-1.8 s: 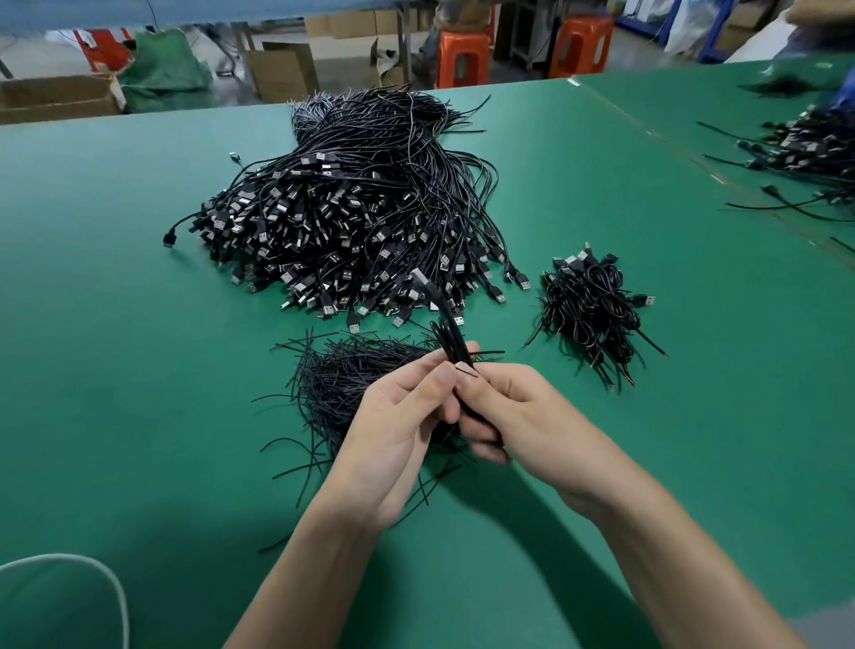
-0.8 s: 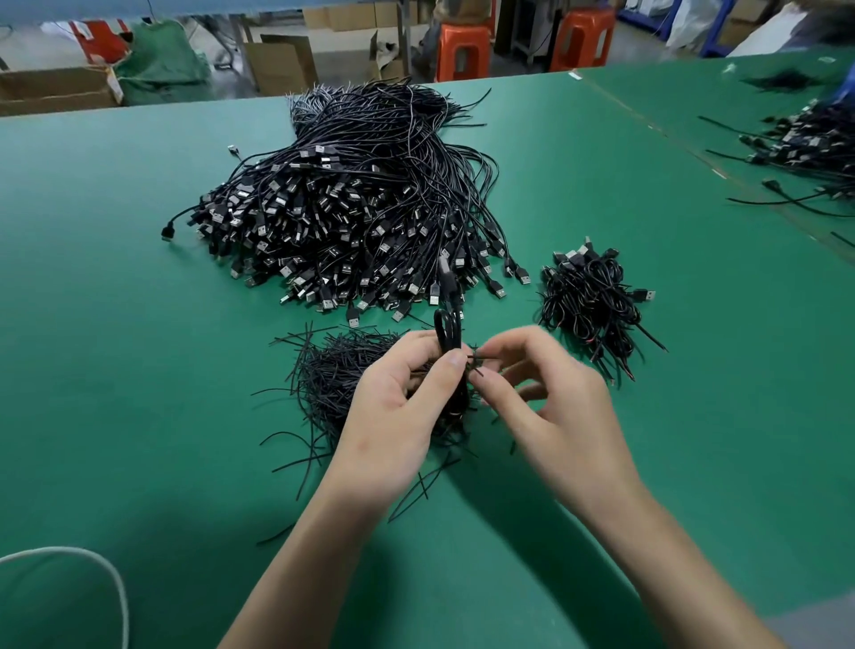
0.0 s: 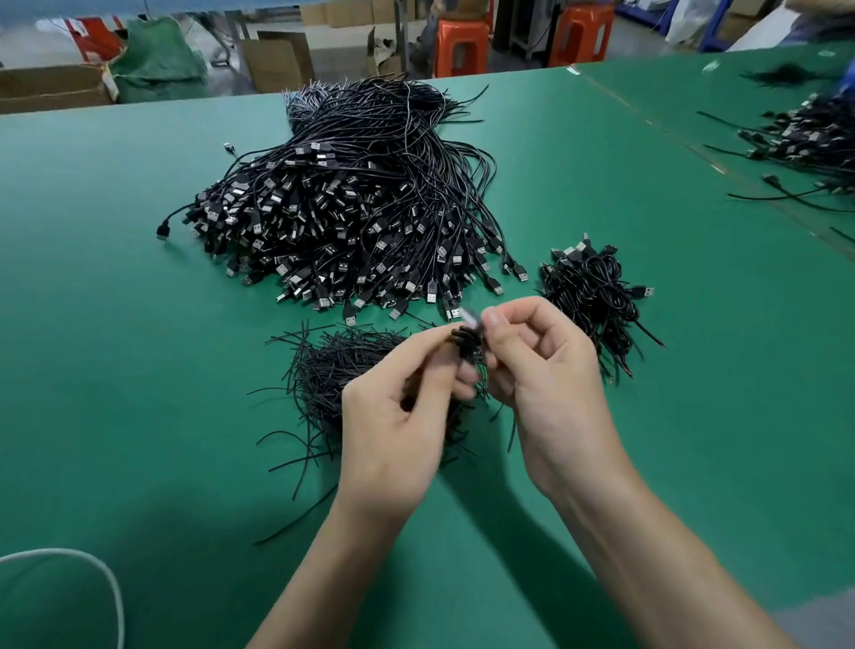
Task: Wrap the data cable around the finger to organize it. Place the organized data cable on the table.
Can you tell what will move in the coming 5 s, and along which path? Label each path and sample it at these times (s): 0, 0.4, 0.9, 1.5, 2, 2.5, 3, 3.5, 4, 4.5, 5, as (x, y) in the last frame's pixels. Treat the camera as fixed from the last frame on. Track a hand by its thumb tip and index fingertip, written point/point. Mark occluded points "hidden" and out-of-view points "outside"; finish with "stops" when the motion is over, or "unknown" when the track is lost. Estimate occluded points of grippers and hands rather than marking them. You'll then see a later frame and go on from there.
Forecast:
black USB data cable: (468, 343) (469, 326) (493, 344) (507, 329) (485, 336) (503, 354) (550, 261) hidden hidden hidden hidden
black USB data cable: hidden hidden hidden hidden hidden hidden hidden hidden (466, 279) (498, 382) (539, 320)
left hand: (449, 347)/(477, 331) (470, 342)/(430, 252) (494, 352)/(480, 310) (481, 346)/(501, 315) (489, 357)/(470, 297) (469, 336)/(492, 328) (424, 272)/(426, 266) (419, 262)/(408, 261) (465, 298)/(456, 304) (482, 377)/(464, 331) (498, 372)/(505, 372)
right hand: (482, 318)/(486, 333) (484, 312)/(492, 327) (499, 297)/(505, 313) (499, 312)/(501, 312) (502, 315)/(504, 332) (504, 312)/(481, 317) (552, 260)/(553, 253) (596, 282)/(582, 283) (484, 237)/(452, 285) (469, 259)/(482, 291) (519, 248)/(464, 279)

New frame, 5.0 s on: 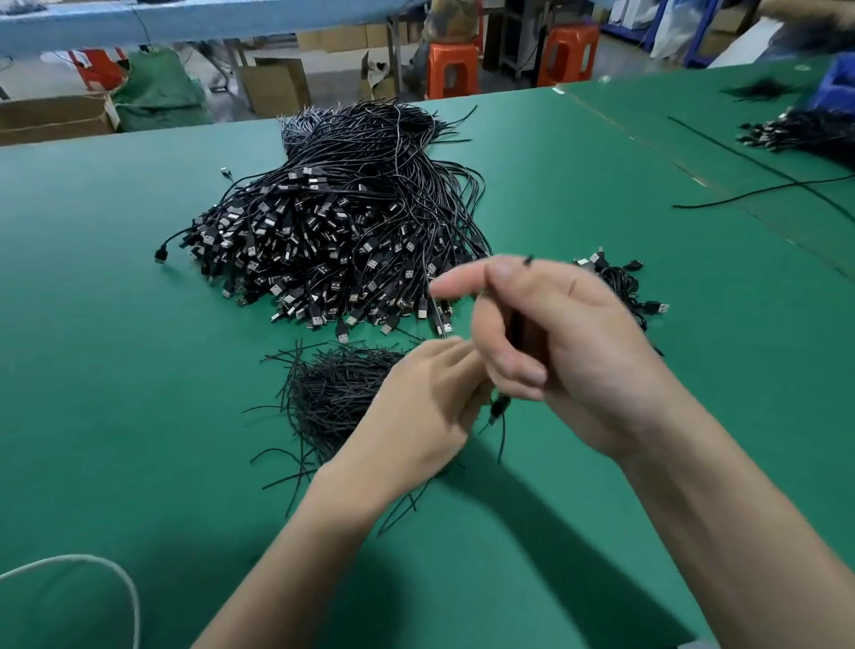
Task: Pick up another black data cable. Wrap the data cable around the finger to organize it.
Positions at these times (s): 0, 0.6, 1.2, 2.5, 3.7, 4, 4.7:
black USB data cable: (514, 335) (500, 376) (498, 361) (460, 387) (456, 385) (464, 398) (462, 390)
left hand: (480, 386)/(489, 384) (453, 298)/(480, 301) (476, 295)/(454, 318) (457, 375)/(431, 376) (423, 346)/(441, 354) (450, 383)/(471, 364) (446, 368)/(444, 372)
right hand: (489, 269)/(438, 299) (475, 316)/(437, 364) (487, 296)/(455, 381) (443, 406)/(417, 432) (443, 414)/(428, 438) (441, 419)/(417, 447) (458, 388)/(465, 397)

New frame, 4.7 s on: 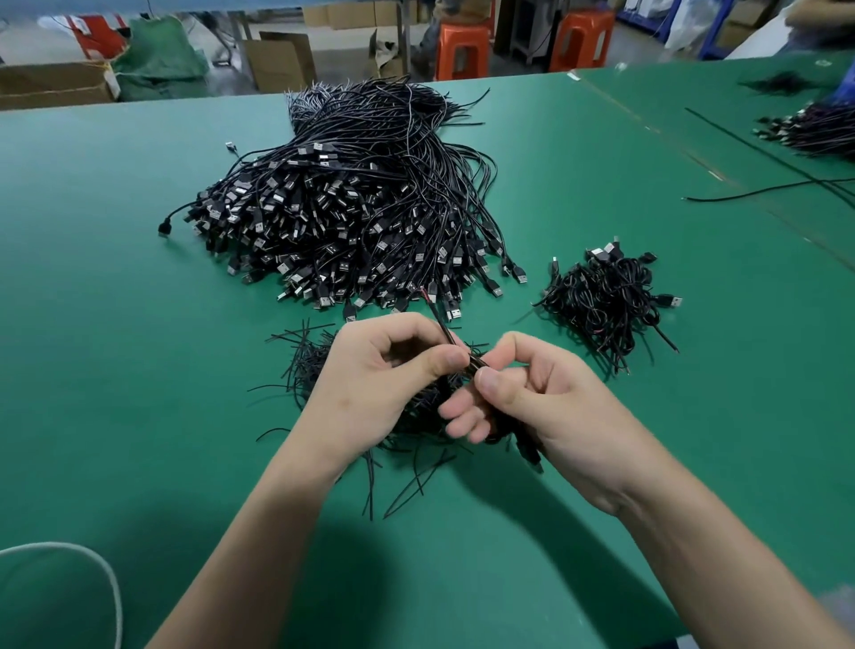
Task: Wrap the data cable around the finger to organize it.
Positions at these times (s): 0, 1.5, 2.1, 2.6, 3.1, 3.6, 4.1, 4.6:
black USB data cable: (481, 375) (471, 387) (478, 383) (469, 359) (477, 345) (464, 343) (461, 363) (463, 344)
left hand: (465, 352)/(463, 356) (478, 377)/(441, 413) (467, 371)/(463, 392) (443, 374)/(453, 412) (463, 363)/(495, 401) (459, 353)/(460, 388) (466, 352)/(472, 409) (472, 342)/(497, 369)
right hand: (478, 372)/(483, 382) (474, 404)/(500, 397) (465, 390)/(506, 396) (461, 377)/(500, 302) (471, 356)/(439, 370) (462, 355)/(455, 397) (459, 363)/(456, 415) (470, 362)/(481, 419)

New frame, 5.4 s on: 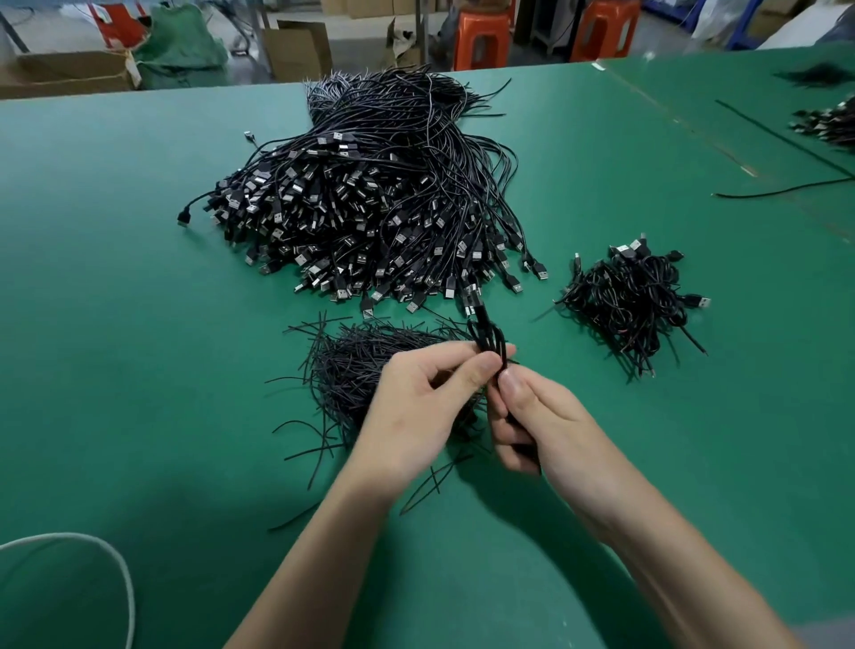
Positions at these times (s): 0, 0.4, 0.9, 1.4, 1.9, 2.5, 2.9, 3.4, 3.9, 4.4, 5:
black USB data cable: (493, 351) (498, 346) (504, 348) (509, 351) (483, 352) (475, 344) (495, 342) (492, 354) (487, 370) (477, 370) (485, 387)
black twist tie: hidden hidden hidden hidden hidden (464, 375) (483, 376) (486, 390) (491, 385) (496, 394) (491, 407)
left hand: (489, 355)/(510, 349) (412, 361)/(414, 357) (398, 357)/(397, 362) (406, 370)/(403, 370) (392, 358)/(396, 361) (471, 382)/(476, 353) (471, 376)/(498, 356) (484, 386)/(503, 367) (498, 386)/(513, 372) (484, 386)/(503, 384) (485, 397)/(514, 408)
right hand: (501, 368)/(506, 415) (502, 365)/(513, 414) (508, 367)/(517, 412) (513, 371)/(523, 414) (487, 368)/(498, 414) (475, 363)/(482, 405) (496, 360)/(492, 407) (491, 366)/(505, 420) (488, 384)/(495, 442) (481, 395)/(492, 442) (490, 401)/(497, 401)

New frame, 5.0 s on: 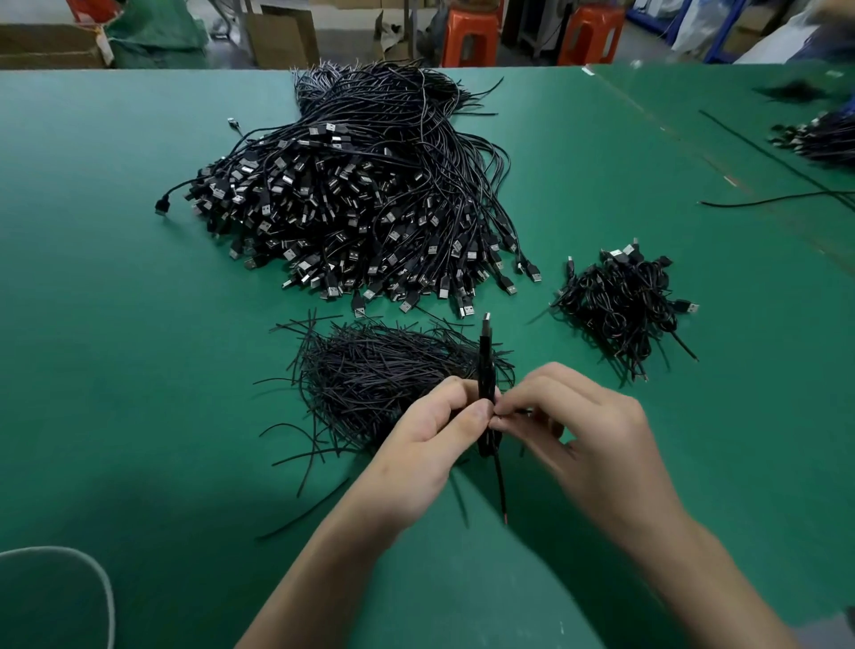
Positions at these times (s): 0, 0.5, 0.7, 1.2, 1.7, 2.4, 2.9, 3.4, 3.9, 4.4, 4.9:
black USB data cable: (488, 392) (482, 364) (482, 383) (487, 364) (480, 346) (470, 325) (471, 360) (497, 364) (533, 334) (610, 267) hidden
black twist tie: (493, 412) hidden hidden hidden hidden (481, 344) hidden hidden hidden hidden hidden
left hand: (486, 402)/(517, 414) (472, 382)/(472, 373) (454, 376)/(469, 355) (483, 348)/(467, 292) (485, 357)/(477, 325) (479, 358)/(454, 294) (445, 337)/(478, 336) (456, 340)/(493, 330) (481, 329)/(516, 322) (435, 271)/(413, 263) (471, 306)/(469, 296)
right hand: (493, 407)/(500, 407) (488, 377)/(518, 389) (493, 364)/(508, 372) (488, 335)/(510, 345) (496, 328)/(505, 350) (491, 323)/(492, 340) (492, 322)/(493, 339) (487, 341)/(497, 347) (522, 308)/(530, 317) (592, 268)/(615, 257) (515, 256)/(483, 289)

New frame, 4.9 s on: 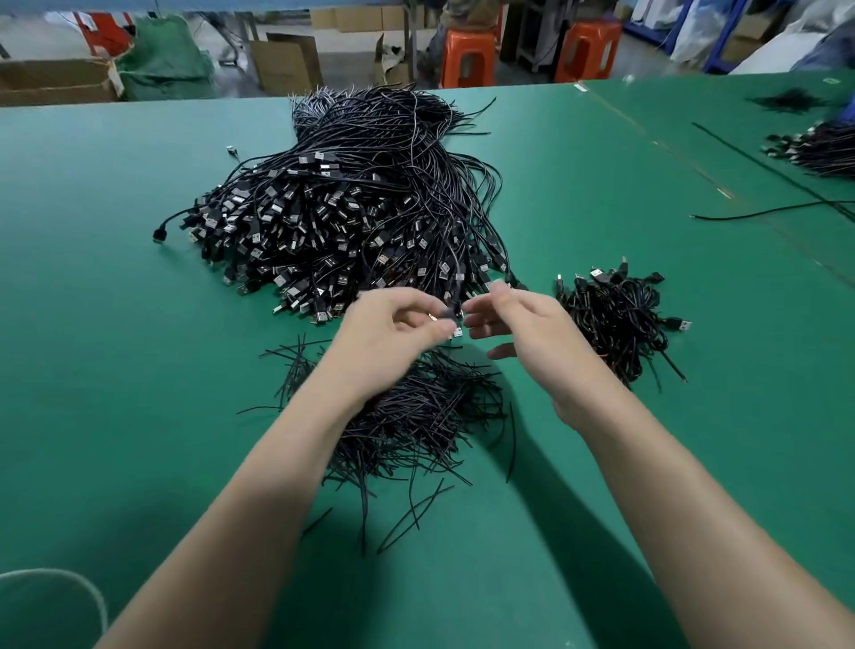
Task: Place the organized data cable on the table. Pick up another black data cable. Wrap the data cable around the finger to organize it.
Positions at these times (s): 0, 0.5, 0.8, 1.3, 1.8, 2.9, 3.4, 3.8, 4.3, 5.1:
black USB data cable: (454, 313) (508, 413) (533, 503) (541, 340) (557, 407) (556, 369) (498, 413) (487, 391) (490, 419) (462, 358)
left hand: (453, 331)/(451, 322) (491, 422)/(484, 414) (480, 349)/(505, 322) (511, 367)/(490, 372) (485, 309)/(478, 339) (509, 381)/(553, 408) (481, 386)/(470, 396) (491, 369)/(515, 334) (460, 358)/(464, 367) (447, 353)/(444, 344)
right hand: (495, 281)/(464, 314) (504, 292)/(513, 326) (498, 351)/(533, 430) (517, 344)/(498, 379) (544, 373)/(552, 476) (564, 299)/(517, 321) (484, 365)/(469, 435) (469, 401)/(442, 440) (464, 372)/(466, 387) (505, 341)/(420, 389)

